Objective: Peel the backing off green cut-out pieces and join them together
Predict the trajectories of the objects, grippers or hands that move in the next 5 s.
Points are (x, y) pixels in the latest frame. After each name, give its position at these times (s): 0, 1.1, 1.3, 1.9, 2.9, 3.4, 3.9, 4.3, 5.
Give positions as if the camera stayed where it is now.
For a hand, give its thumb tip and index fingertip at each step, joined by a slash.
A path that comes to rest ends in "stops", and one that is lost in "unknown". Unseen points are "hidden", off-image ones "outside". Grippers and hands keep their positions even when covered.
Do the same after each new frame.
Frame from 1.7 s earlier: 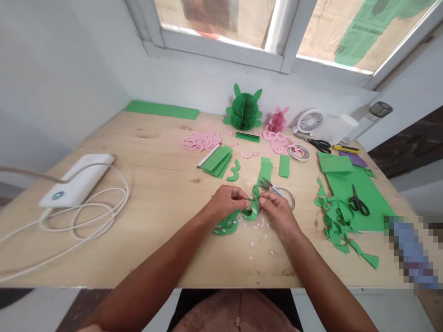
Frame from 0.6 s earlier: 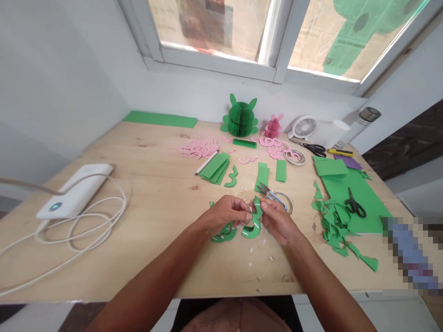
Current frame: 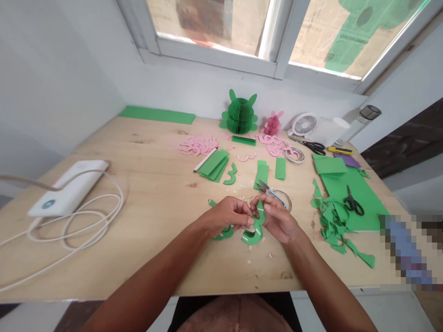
green layered paper cut-out: (256, 225) (255, 224) (255, 223) (253, 218) (252, 221) (254, 221) (253, 220) (252, 210) (254, 217)
left hand: (255, 224)/(252, 223) (257, 221)/(250, 220) (256, 220)/(250, 220) (252, 216)/(248, 216) (252, 216)/(249, 216) (255, 217)/(251, 215) (254, 217)/(251, 218) (253, 209)/(249, 211) (253, 214)/(250, 217)
right hand: (265, 207)/(257, 204) (262, 204)/(256, 202) (262, 203)/(255, 201) (260, 201)/(253, 196) (256, 202)/(256, 205) stops

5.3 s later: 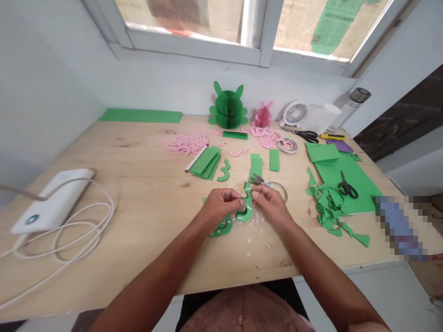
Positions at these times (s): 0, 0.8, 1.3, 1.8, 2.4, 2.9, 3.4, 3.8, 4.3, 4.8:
green layered paper cut-out: (246, 204) (245, 195) (249, 187) (250, 184) (250, 185) (253, 185) (252, 185) (253, 185) (246, 191) (237, 186)
left hand: (247, 204)/(243, 205) (245, 196)/(241, 200) (249, 199)/(244, 191) (252, 204)/(248, 198) (250, 205)/(245, 202) (251, 206)/(252, 199) (251, 207)/(251, 200) (251, 206)/(250, 200) (245, 195)/(244, 189) (240, 190)/(235, 187)
right hand: (251, 194)/(249, 195) (247, 199)/(249, 204) (251, 195)/(251, 200) (253, 195)/(252, 199) (253, 196)/(251, 200) (258, 191)/(257, 197) (258, 191)/(257, 197) (256, 194)/(254, 196) (249, 202)/(249, 205) (245, 205)/(246, 207)

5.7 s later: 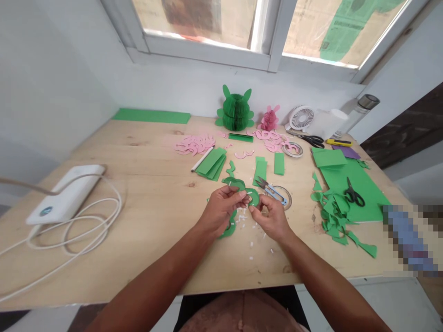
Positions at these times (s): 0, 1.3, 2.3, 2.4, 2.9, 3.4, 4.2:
green layered paper cut-out: (244, 190) (244, 190) (250, 193) (249, 193) (249, 195) (245, 194) (256, 205)
left hand: (248, 195)/(241, 193) (247, 193)/(240, 193) (251, 199)/(249, 193) (251, 200)/(250, 193) (247, 192)/(249, 193) (246, 193)/(246, 191) (257, 207)/(256, 201)
right hand: (251, 207)/(258, 215) (255, 206)/(250, 204) (251, 215)/(250, 211) (251, 215)/(250, 211) (246, 217)/(255, 217) (251, 209)/(251, 205) (258, 199)/(256, 194)

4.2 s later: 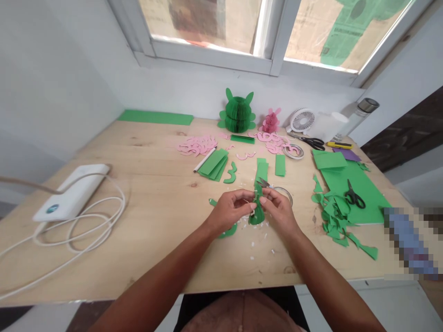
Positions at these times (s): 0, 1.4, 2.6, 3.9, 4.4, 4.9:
green layered paper cut-out: (258, 205) (247, 213) (249, 208) stops
left hand: (258, 207)/(258, 201) (254, 199)/(253, 200) (255, 199)/(250, 198) (256, 202)/(253, 202) (256, 201)/(253, 201) (253, 196)/(249, 195)
right hand: (260, 198)/(258, 194) (257, 204)/(253, 205) (258, 204)/(257, 206) (260, 204)/(262, 208) (262, 204)/(261, 209) (272, 197)/(266, 197)

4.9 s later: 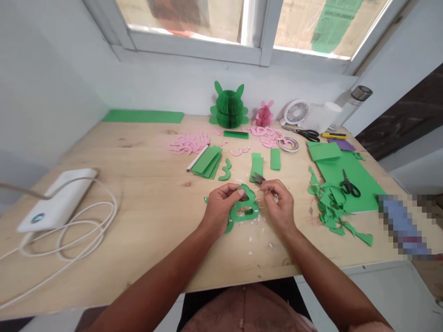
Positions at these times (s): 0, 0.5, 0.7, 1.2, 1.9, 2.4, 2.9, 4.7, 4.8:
green layered paper cut-out: (245, 203) (237, 199) (242, 195) (239, 189) (238, 190) (240, 186) (239, 185) stops
left hand: (247, 192)/(243, 191) (239, 186)/(236, 185) (242, 186)/(242, 184) (242, 188)/(239, 187) (246, 192)/(241, 187) (250, 198)/(245, 186) (246, 198)/(244, 184) stops
right hand: (267, 191)/(261, 192) (245, 203)/(247, 200) (250, 199)/(252, 200) (262, 191)/(256, 194) (251, 197)/(253, 196) (253, 195)/(256, 192) (255, 197)/(253, 196) (259, 195)/(255, 196) (256, 196)/(254, 196)

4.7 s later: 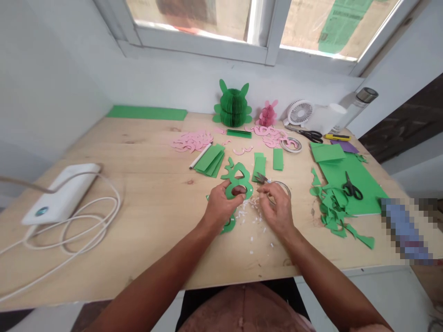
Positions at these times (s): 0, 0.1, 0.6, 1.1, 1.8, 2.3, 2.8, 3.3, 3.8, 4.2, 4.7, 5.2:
green layered paper cut-out: (240, 182) (241, 182) (242, 182) (240, 180) (245, 185) (246, 185) (252, 187) (252, 192) (249, 190) (249, 191) (251, 195) (246, 202)
left hand: (246, 195)/(243, 184) (246, 196)/(246, 184) (246, 196)/(246, 184) (245, 195)/(244, 181) (248, 200)/(250, 184) (249, 201)/(250, 183) (247, 193)/(253, 188) (252, 195)/(250, 189) (249, 194)/(246, 191) (250, 193)/(247, 191) (253, 194)/(251, 192) (249, 191)/(244, 194)
right hand: (262, 195)/(258, 196) (259, 196)/(257, 196) (264, 193)/(262, 197) (258, 195)/(255, 198) (256, 198)/(257, 197) (256, 197)/(258, 196) (259, 195)/(261, 193) (254, 198)/(257, 198) (251, 200)/(253, 197) (250, 199)/(253, 198) (252, 196)/(258, 202) (247, 203)/(253, 207)

